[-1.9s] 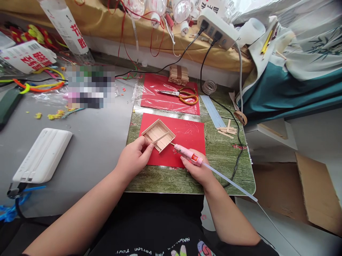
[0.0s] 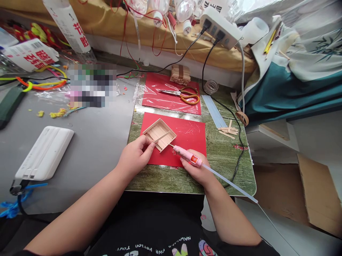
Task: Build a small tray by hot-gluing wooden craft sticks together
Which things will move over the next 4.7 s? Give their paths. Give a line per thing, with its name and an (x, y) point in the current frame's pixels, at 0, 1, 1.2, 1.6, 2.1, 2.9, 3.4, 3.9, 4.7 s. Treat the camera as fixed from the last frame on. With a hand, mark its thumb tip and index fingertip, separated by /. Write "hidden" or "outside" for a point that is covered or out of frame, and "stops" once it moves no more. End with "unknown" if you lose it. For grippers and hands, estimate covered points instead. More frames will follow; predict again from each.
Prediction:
pink hot glue gun: (188, 156) (182, 163) (182, 162) (182, 164) (182, 163) (182, 161) (182, 163) (183, 160) (184, 159)
right hand: (181, 159)/(186, 163) (175, 166)/(177, 167) (174, 166)/(176, 167) (174, 166)/(175, 168) (175, 165)/(176, 168) (176, 163)/(178, 168) (176, 165)/(179, 169) (176, 163)/(176, 166) (177, 162)/(176, 163)

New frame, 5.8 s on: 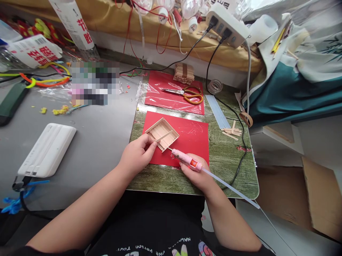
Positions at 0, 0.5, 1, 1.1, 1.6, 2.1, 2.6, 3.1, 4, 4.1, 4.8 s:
pink hot glue gun: (187, 159) (188, 159) (188, 158) (189, 158) (190, 157) (188, 159) (195, 154) (198, 153) (207, 133) (208, 133) (214, 142)
wooden craft stick: (163, 137) (163, 136) (163, 137) (163, 137) (163, 137) (163, 136) (164, 136) (163, 137) (168, 142) stops
right hand: (180, 162)/(180, 165) (181, 163)/(179, 162) (182, 163)/(180, 162) (182, 163)/(181, 162) (182, 162)/(181, 159) (182, 162)/(181, 164) (185, 157)/(184, 152) (189, 155)/(188, 149) (211, 140)/(209, 134) (213, 140)/(211, 134) (224, 145)/(214, 137)

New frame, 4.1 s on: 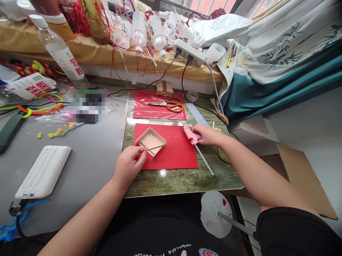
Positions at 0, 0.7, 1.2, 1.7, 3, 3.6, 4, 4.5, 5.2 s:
pink hot glue gun: (192, 135) (198, 142) stops
left hand: (144, 153)/(147, 151) (144, 153)/(145, 153) (144, 151)/(144, 153) (141, 156)/(143, 155) (142, 162)/(146, 161) (142, 161)/(145, 159) stops
right hand: (197, 141)/(194, 136) (207, 144)/(197, 138) (166, 154)/(164, 138) (166, 152)/(166, 148) (165, 151)/(166, 152) stops

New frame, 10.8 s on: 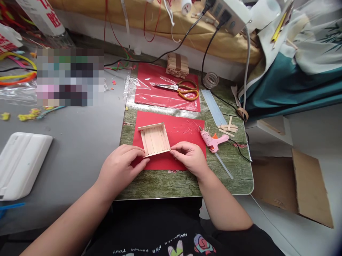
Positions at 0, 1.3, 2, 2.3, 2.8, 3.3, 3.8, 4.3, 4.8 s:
right hand: (170, 152)/(170, 150) (170, 149)/(172, 153) (171, 148)/(172, 153) (171, 148)/(172, 153) (173, 147)/(172, 150) (172, 151)/(171, 152) (168, 152)/(170, 152) (160, 158)/(171, 154) (157, 158)/(171, 156)

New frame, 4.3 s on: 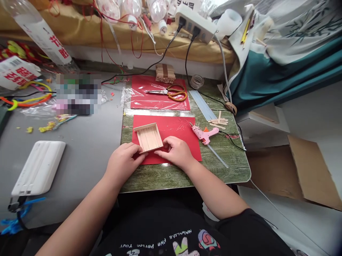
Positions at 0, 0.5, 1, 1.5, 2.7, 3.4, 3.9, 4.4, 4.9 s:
left hand: (143, 154)/(139, 156) (144, 153)/(140, 155) (143, 154)/(139, 156) (142, 153)/(139, 156) (153, 148)/(151, 143) (144, 155)/(136, 150) (135, 150)/(133, 151) (132, 144)/(131, 134) (152, 153)/(133, 125)
right hand: (155, 153)/(165, 149) (153, 152)/(165, 150) (155, 151)/(164, 150) (158, 151)/(165, 150) (168, 130)/(162, 121) (163, 144)/(163, 139) (160, 149)/(163, 148) (161, 157)/(162, 158) (167, 146)/(161, 133)

